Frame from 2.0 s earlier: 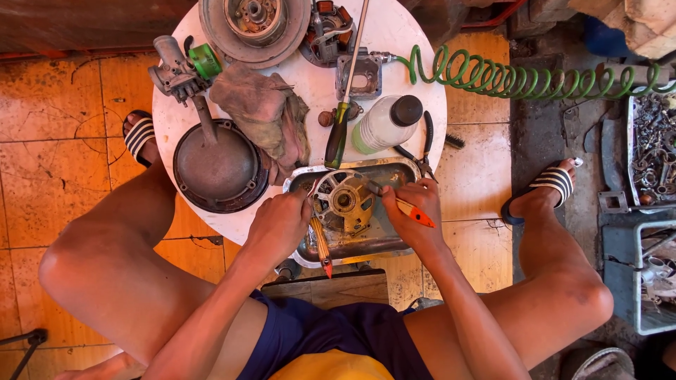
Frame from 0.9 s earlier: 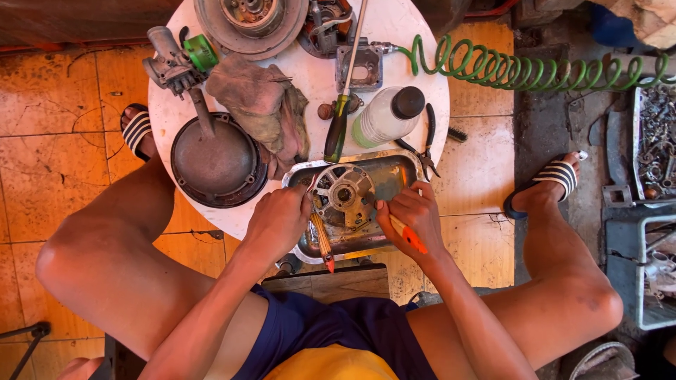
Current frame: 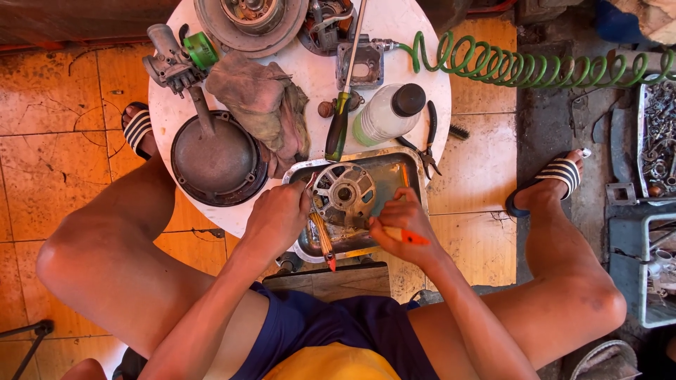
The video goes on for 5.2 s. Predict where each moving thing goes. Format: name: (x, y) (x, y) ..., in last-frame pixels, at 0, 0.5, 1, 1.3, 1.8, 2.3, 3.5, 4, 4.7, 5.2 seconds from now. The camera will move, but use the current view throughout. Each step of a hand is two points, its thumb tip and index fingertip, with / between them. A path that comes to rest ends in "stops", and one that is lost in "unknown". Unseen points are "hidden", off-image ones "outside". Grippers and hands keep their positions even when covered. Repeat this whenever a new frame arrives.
orange-handled paintbrush: (395, 233) (399, 225) (409, 223) (403, 228) (399, 230) (420, 212) (373, 241) (374, 246) (428, 199) (374, 227)
right hand: (371, 216)/(381, 237) (378, 205)/(388, 228) (390, 201)/(398, 225) (384, 207)/(392, 230) (385, 210)/(394, 233) (405, 188)/(406, 215) (350, 217)/(355, 230) (359, 222)/(366, 238) (420, 184)/(422, 207) (348, 206)/(352, 212)

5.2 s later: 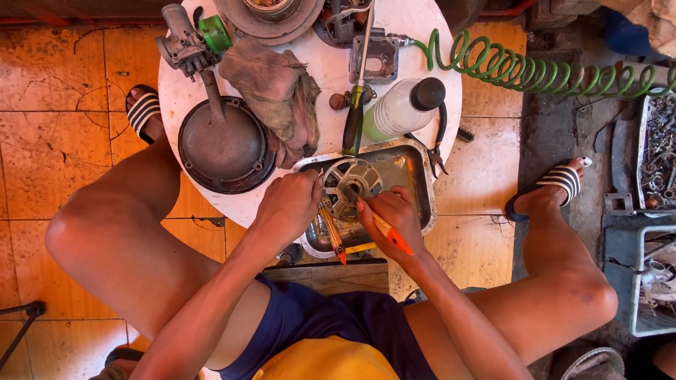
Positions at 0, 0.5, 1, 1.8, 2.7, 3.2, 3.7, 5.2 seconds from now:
orange-handled paintbrush: (381, 224) (377, 222) (408, 210) (387, 212) (434, 197) (385, 211) (383, 212) (370, 212)
right hand: (357, 201)/(360, 207) (359, 194)/(361, 207) (394, 186)/(393, 209) (372, 195)/(374, 218) (425, 179)/(425, 205) (360, 184)/(360, 199) (363, 183)/(364, 197) (348, 184)/(353, 189)

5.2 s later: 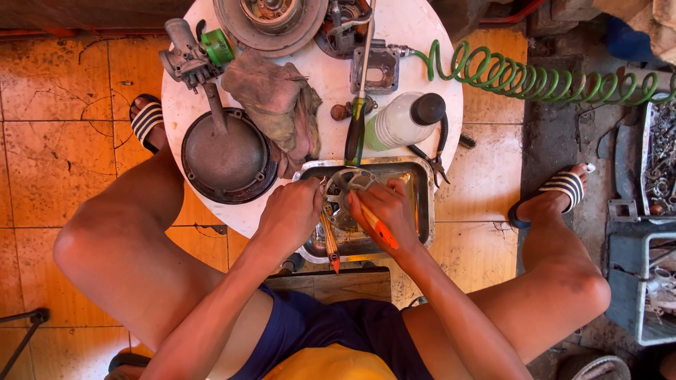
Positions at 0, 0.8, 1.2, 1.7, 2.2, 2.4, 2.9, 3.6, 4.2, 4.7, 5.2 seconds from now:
orange-handled paintbrush: (371, 218) (371, 220) (369, 224) (363, 234) (382, 237) (381, 235) (378, 236) (383, 221) (381, 225) stops
left hand: (320, 189)/(318, 198) (320, 188)/(319, 200) (318, 182)/(320, 194) (314, 179)/(316, 190) (312, 177)/(316, 189) (314, 178)/(315, 190) stops
right hand: (349, 191)/(353, 195) (346, 194)/(349, 202) (345, 201)/(346, 212) (343, 214)/(356, 236) (363, 213)/(373, 235) (362, 210)/(369, 232) (353, 213)/(360, 231) (363, 203)/(368, 220) (359, 203)/(365, 220) (359, 205)/(363, 219) (362, 203)/(368, 221)

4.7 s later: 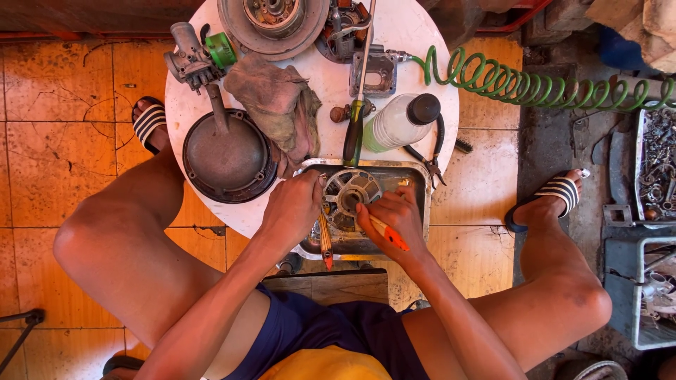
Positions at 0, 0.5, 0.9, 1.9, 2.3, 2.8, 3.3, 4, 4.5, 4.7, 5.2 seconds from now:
orange-handled paintbrush: (379, 226) (381, 225) (386, 219) (383, 221) (383, 220) (383, 222) (383, 222) (408, 212) (420, 211) (405, 214) (389, 215)
right hand: (358, 204)/(362, 217) (361, 201)/(367, 220) (367, 199)/(372, 220) (365, 204)/(373, 226) (364, 200)/(369, 217) (362, 202)/(369, 222) (361, 203)/(369, 225) (391, 190)/(395, 213) (402, 184)/(405, 209) (386, 188)/(389, 210) (365, 190)/(370, 203)

